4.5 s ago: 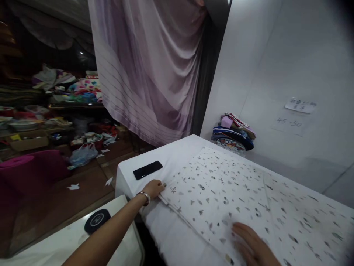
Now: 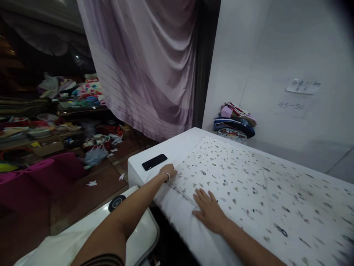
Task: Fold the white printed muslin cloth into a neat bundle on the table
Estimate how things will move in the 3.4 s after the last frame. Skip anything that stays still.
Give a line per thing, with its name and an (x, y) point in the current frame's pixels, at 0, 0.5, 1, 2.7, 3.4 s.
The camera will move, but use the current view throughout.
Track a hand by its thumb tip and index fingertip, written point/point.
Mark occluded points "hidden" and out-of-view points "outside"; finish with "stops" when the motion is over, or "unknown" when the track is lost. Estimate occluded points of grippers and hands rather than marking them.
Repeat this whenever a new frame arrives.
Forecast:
white printed muslin cloth: (260, 192) (255, 192) (252, 187) (262, 197) (321, 220)
left hand: (176, 172)/(174, 171) (171, 175)/(170, 178) (175, 177)/(177, 176) unknown
right hand: (194, 213)/(193, 195) (197, 203)/(193, 196) (175, 176)/(175, 178) (211, 207)/(207, 204) (237, 197)/(233, 203)

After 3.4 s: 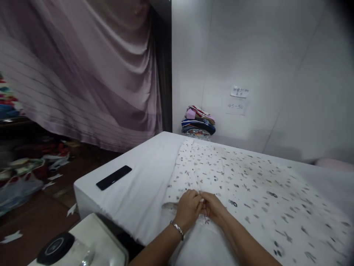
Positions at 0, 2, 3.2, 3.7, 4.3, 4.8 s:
white printed muslin cloth: (252, 188) (247, 186) (247, 190) (248, 190) (293, 213) (301, 205)
left hand: (200, 203)/(204, 204) (191, 161)/(188, 160) unknown
right hand: (199, 191)/(197, 197) (192, 202)/(189, 201) (191, 204)/(190, 202) (205, 191)/(207, 193) outside outside

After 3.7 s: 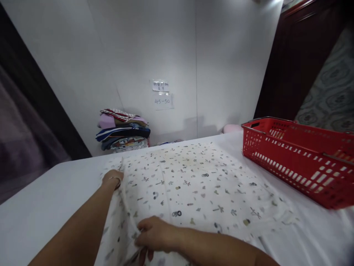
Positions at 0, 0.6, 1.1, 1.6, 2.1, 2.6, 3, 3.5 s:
white printed muslin cloth: (188, 192) (221, 188) (222, 181) (218, 183) (220, 185) (222, 190) (209, 190) (207, 191)
left hand: (128, 168)/(127, 169) (223, 150)/(221, 153) (225, 255)/(223, 234) (182, 215)/(185, 209) (196, 232)/(195, 212) (176, 211)/(177, 212) (167, 214)/(169, 217) (169, 217)/(171, 219)
right hand: (134, 246)/(139, 244) (274, 190)/(276, 193) (276, 179)/(280, 182) (251, 138)/(254, 140) (274, 174)/(281, 177) (245, 134)/(250, 138) (256, 204)/(264, 209) (252, 214)/(263, 220)

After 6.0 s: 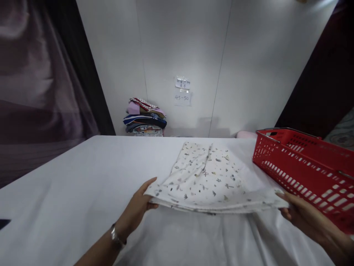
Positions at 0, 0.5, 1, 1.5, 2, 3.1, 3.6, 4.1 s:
white printed muslin cloth: (206, 181) (195, 82) (175, 167) (172, 186) (174, 189) (171, 186) stops
left hand: (156, 190)/(157, 177) (141, 49)/(139, 41) (120, 188)/(130, 179) (106, 230)/(117, 221) (101, 248)/(112, 235) (147, 225)/(151, 222) (150, 232)/(155, 230) (155, 228)/(159, 224)
right hand: (272, 192)/(274, 194) (254, 72)/(256, 70) unknown

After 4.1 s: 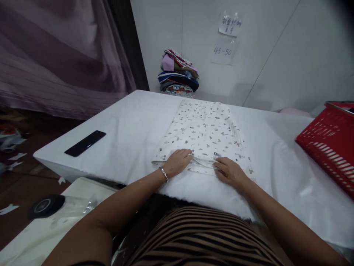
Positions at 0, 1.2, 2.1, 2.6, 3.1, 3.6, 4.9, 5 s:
left hand: (189, 160)/(191, 159) (188, 165)/(189, 167) (190, 171)/(191, 168) (187, 163)/(190, 163) (190, 167)/(191, 164) (190, 161)/(192, 160) (183, 169)/(189, 169) (181, 167)/(187, 169)
right hand: (218, 170)/(213, 166) (221, 173)/(213, 168) (217, 176)/(211, 172) (222, 173)/(213, 167) (219, 171)/(212, 168) (220, 168)/(214, 165) (219, 177)/(212, 174) (219, 177)/(212, 173)

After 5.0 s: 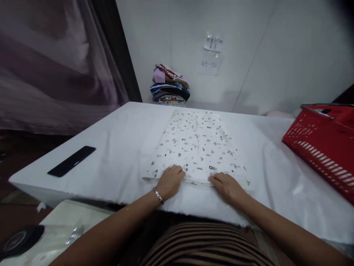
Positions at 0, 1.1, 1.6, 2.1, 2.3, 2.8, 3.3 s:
white printed muslin cloth: (196, 146) hidden (197, 147) (196, 142) (196, 140) (193, 136) (188, 141)

